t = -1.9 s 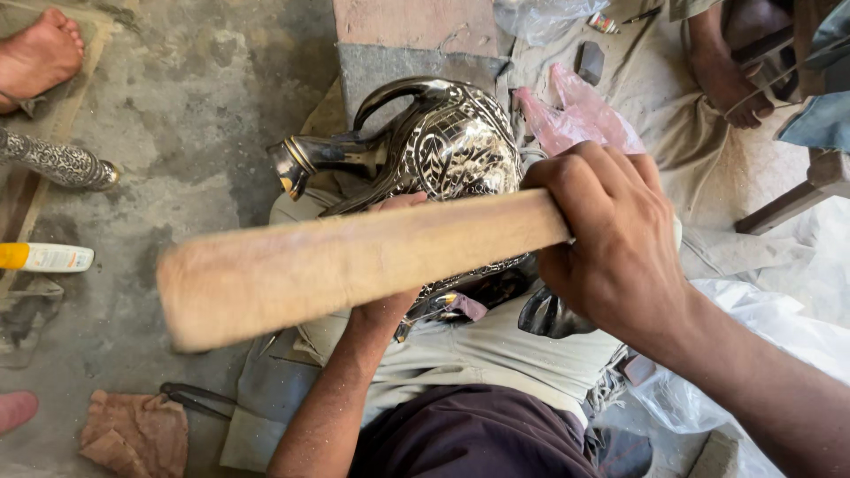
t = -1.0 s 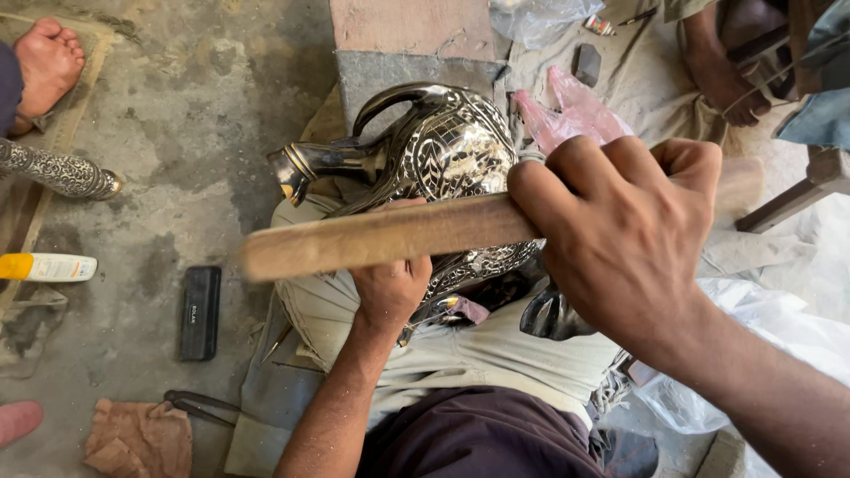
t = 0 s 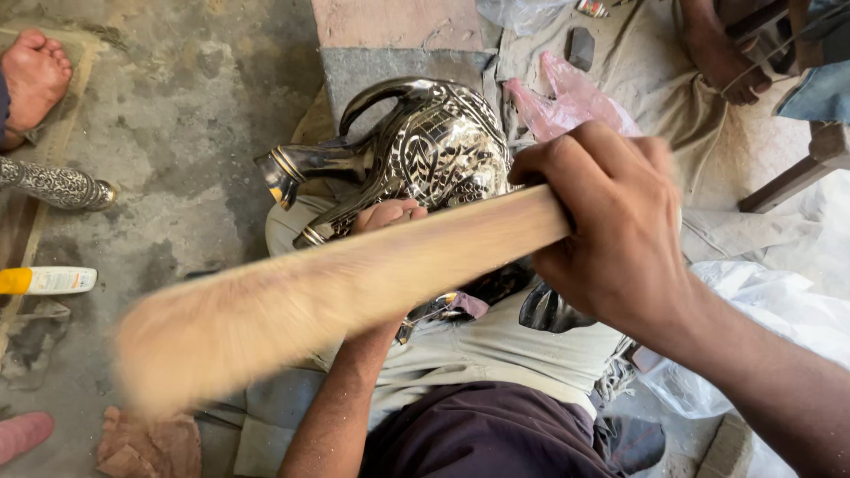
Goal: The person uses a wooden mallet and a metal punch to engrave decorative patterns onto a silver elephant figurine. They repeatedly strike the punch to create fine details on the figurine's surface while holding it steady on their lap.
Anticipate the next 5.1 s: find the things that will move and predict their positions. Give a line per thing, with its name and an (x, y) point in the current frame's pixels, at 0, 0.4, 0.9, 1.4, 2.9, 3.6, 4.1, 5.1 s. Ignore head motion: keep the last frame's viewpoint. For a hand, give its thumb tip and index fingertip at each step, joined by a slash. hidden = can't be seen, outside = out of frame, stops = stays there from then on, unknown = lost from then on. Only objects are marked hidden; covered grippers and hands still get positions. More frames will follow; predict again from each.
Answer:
wooden mallet: (405, 266) (493, 225) (461, 248) (447, 252) (653, 307) (662, 175) (582, 221) (696, 188)
metal punch: hidden hidden hidden hidden (355, 273) (411, 226) (413, 230) (365, 134)
engraved silver elephant figurine: (445, 183) (445, 183) (445, 183) (445, 183) (445, 183) (445, 183) (445, 183) (468, 193)
left hand: (430, 229)/(414, 209) (433, 228)/(422, 225) (424, 227)/(414, 220) (428, 224)/(406, 219) (383, 270)/(346, 249) (425, 217)/(411, 207) (430, 229)/(408, 208) (396, 154)/(377, 134)
right hand: (519, 205)/(523, 176) (509, 201)/(529, 186) (510, 206)/(527, 194) (509, 214)/(528, 200) (612, 342)/(624, 338) (630, 192)/(667, 154) (588, 184)/(622, 148) (637, 238)/(675, 220)

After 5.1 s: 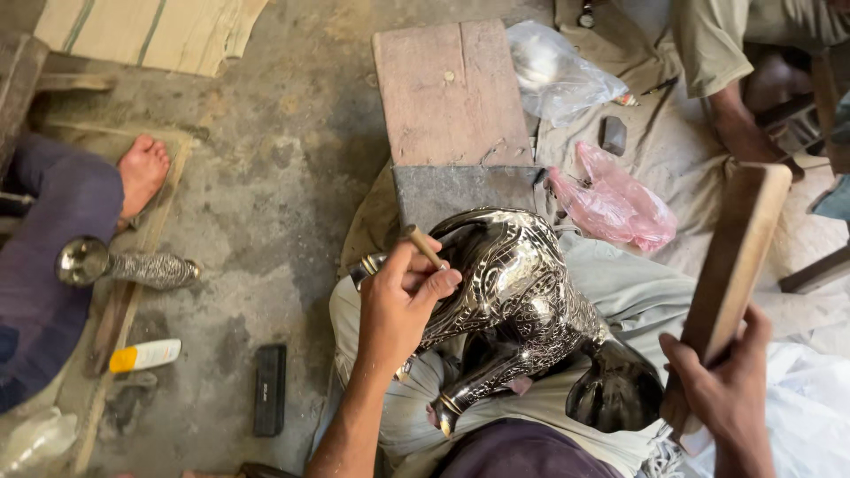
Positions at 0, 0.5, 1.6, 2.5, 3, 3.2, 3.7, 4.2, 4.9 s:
wooden mallet: (720, 292) (554, 163) (531, 198) (538, 202) (528, 168) (527, 155) (539, 201) (561, 235) (517, 221)
metal punch: (428, 251) (469, 239) (470, 242) (471, 247) (469, 246) (469, 245) (472, 249) (474, 261) (465, 262)
left hand: (456, 271)/(437, 249) (489, 262)/(471, 245) (487, 263)/(468, 252) (489, 264)/(474, 252) (487, 266)/(467, 258) (487, 269)/(469, 257) (488, 272)/(471, 253) (487, 274)/(473, 258) (485, 274)/(468, 275)
right hand: (665, 335)/(700, 317) (578, 239)/(600, 184) (608, 188)/(591, 171) (624, 196)/(603, 169) (628, 213)/(618, 193) (628, 218)/(620, 203) (645, 234)/(629, 209) (650, 255)/(629, 216) (594, 214)/(593, 198)

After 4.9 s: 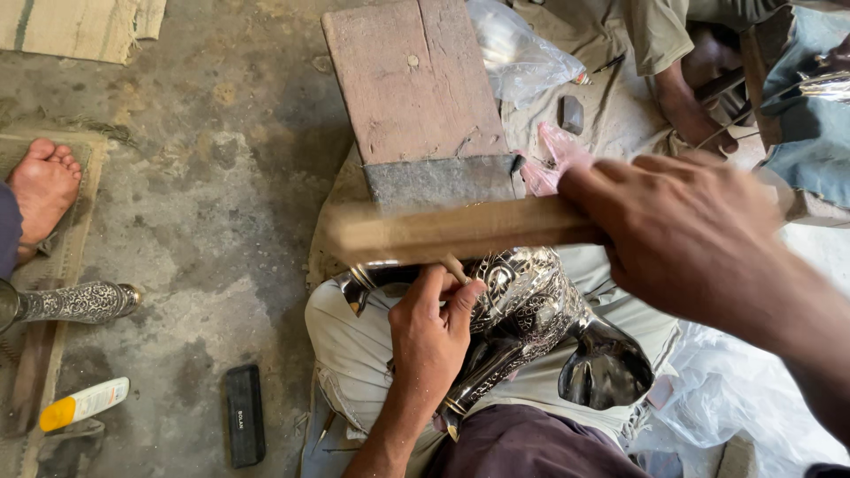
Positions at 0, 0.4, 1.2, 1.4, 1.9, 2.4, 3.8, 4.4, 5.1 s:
wooden mallet: (511, 223) (469, 155) (471, 152) (471, 160) (511, 239) (536, 176) (561, 225) (530, 191) (543, 215)
metal punch: (458, 271) (456, 264) (458, 275) (460, 274) (466, 284) (466, 261) (486, 272) (487, 269) (468, 278)
left hand: (483, 282)/(462, 283) (483, 284)/(460, 280) (484, 286)/(464, 286) (484, 287)/(465, 287) (485, 291)/(470, 283) (488, 280)/(472, 259) (503, 289)/(490, 268) (504, 290)/(488, 270) (496, 293)/(474, 289)
right hand: (593, 213)/(588, 195) (605, 201)/(597, 192) (598, 215)/(592, 196) (584, 223)/(574, 193) (603, 228)/(595, 214) (610, 253)/(625, 204) (624, 234)/(604, 222) (613, 235)/(603, 223) (620, 220)/(599, 193)

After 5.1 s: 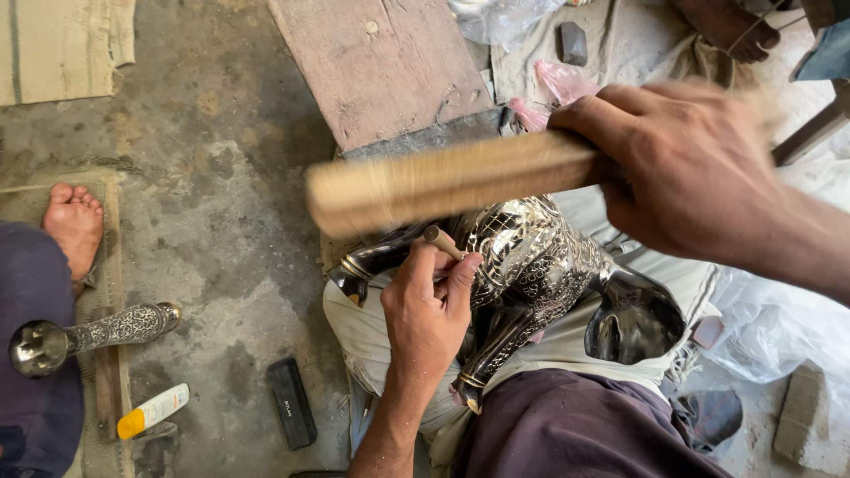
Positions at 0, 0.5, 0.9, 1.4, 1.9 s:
wooden mallet: (518, 167) (470, 136) (459, 125) (602, 147) (660, 70)
metal punch: (448, 246) (451, 243) (446, 240) (416, 242) (450, 242)
left hand: (477, 257)/(456, 256) (479, 257)/(455, 259) (476, 254)/(453, 257) (452, 250)/(432, 245) (469, 263)/(451, 242)
right hand: (602, 159)/(576, 132) (599, 156)/(560, 146) (579, 157)/(560, 143) (616, 218)/(630, 194) (618, 191)/(656, 126)

